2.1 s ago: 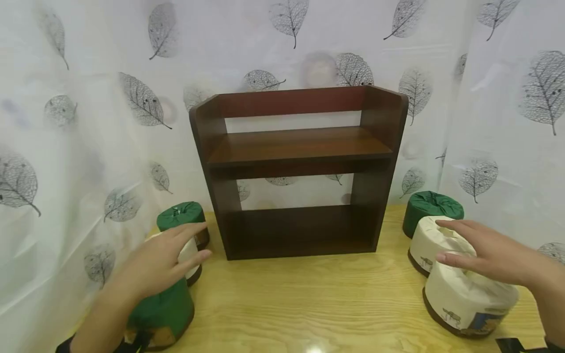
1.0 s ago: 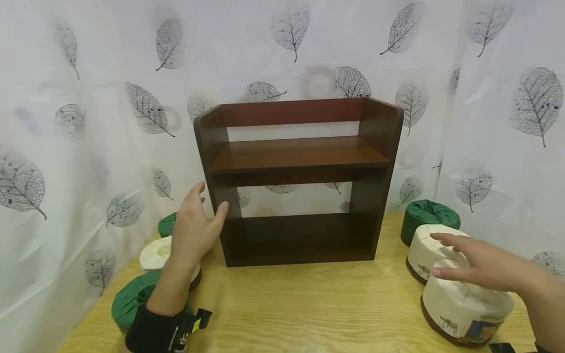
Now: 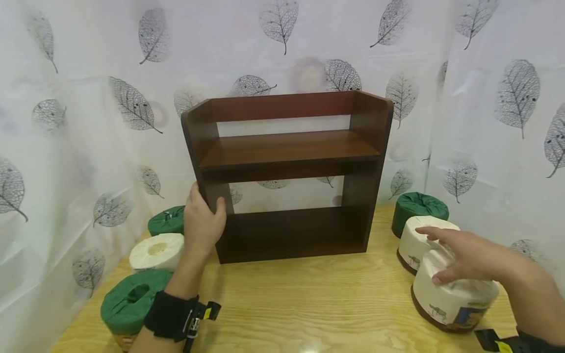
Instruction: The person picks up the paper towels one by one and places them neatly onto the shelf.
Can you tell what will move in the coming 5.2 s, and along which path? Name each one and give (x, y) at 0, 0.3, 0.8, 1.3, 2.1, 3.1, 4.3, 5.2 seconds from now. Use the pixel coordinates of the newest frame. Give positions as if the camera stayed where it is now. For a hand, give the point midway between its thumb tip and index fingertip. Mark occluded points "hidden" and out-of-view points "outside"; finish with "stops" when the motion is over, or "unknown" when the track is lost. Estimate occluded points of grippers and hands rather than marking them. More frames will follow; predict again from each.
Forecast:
left hand: (209, 189) (209, 191) (210, 193) (213, 196) (210, 200) stops
right hand: (424, 256) (424, 256) (421, 254) (424, 256) (436, 265) (430, 260) (427, 266) (422, 272)

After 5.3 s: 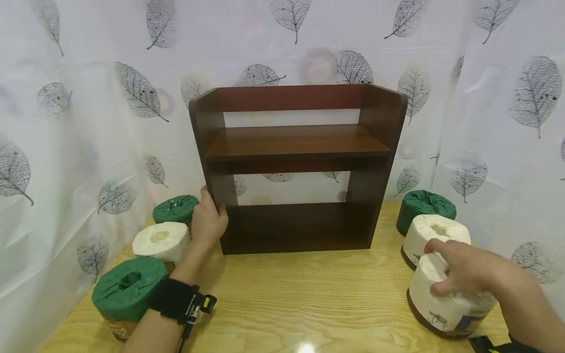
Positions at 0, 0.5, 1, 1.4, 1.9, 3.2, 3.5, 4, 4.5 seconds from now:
white wrapped paper roll: (451, 294) (446, 293) (439, 289) (429, 286) (414, 280) (376, 265) (368, 260) (364, 258) (358, 253)
right hand: (429, 273) (425, 273) (421, 269) (410, 266) (395, 262) (362, 249) (355, 245) (350, 243) (345, 239)

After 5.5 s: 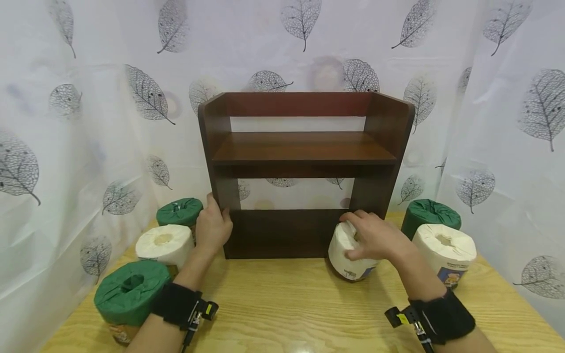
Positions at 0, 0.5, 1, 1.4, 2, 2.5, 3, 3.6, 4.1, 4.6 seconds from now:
white wrapped paper roll: (353, 252) (352, 251) (351, 251) (351, 250) (350, 247) (349, 245) (345, 244) (344, 236) (345, 230) (343, 225)
right hand: (343, 237) (342, 238) (347, 250) (354, 258) (350, 249) (347, 243) (346, 242) (344, 235) (344, 226) (344, 221)

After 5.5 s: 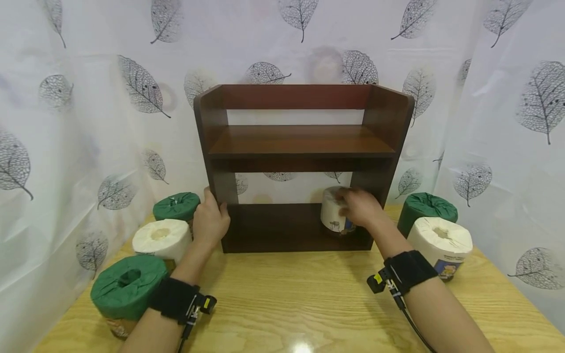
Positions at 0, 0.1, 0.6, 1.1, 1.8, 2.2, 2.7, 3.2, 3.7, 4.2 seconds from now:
right hand: (338, 206) (338, 205) (337, 203) (338, 207) (337, 204) (341, 204) (358, 208) (382, 199) (384, 200) (344, 209)

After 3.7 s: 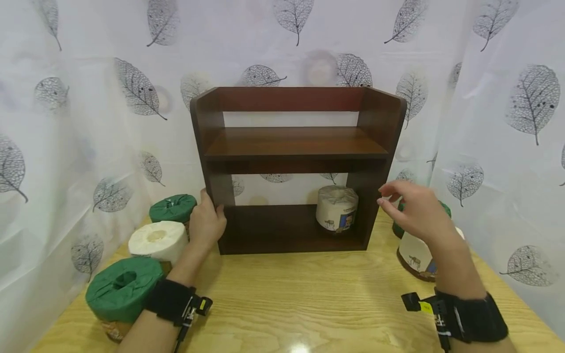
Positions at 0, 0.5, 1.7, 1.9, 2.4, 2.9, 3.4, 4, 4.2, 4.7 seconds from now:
white wrapped paper roll: (430, 250) (430, 250) (430, 250) (430, 250) (430, 250) (430, 250) (428, 249) (424, 248) (415, 246) (405, 245)
right hand: (378, 200) (340, 210) (331, 205) (331, 205) (348, 209) (388, 205) (410, 210) (410, 225) (405, 229) (395, 233)

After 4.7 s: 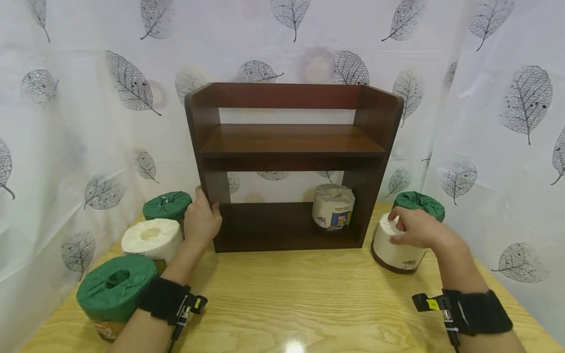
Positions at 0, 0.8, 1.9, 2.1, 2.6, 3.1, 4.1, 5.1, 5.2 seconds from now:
white wrapped paper roll: (400, 243) (392, 244) (364, 253) (353, 251) (331, 246) (320, 239) (317, 232) (303, 225) (303, 224)
right hand: (391, 231) (386, 231) (369, 246) (360, 246) (338, 241) (325, 235) (316, 229) (296, 219) (295, 217)

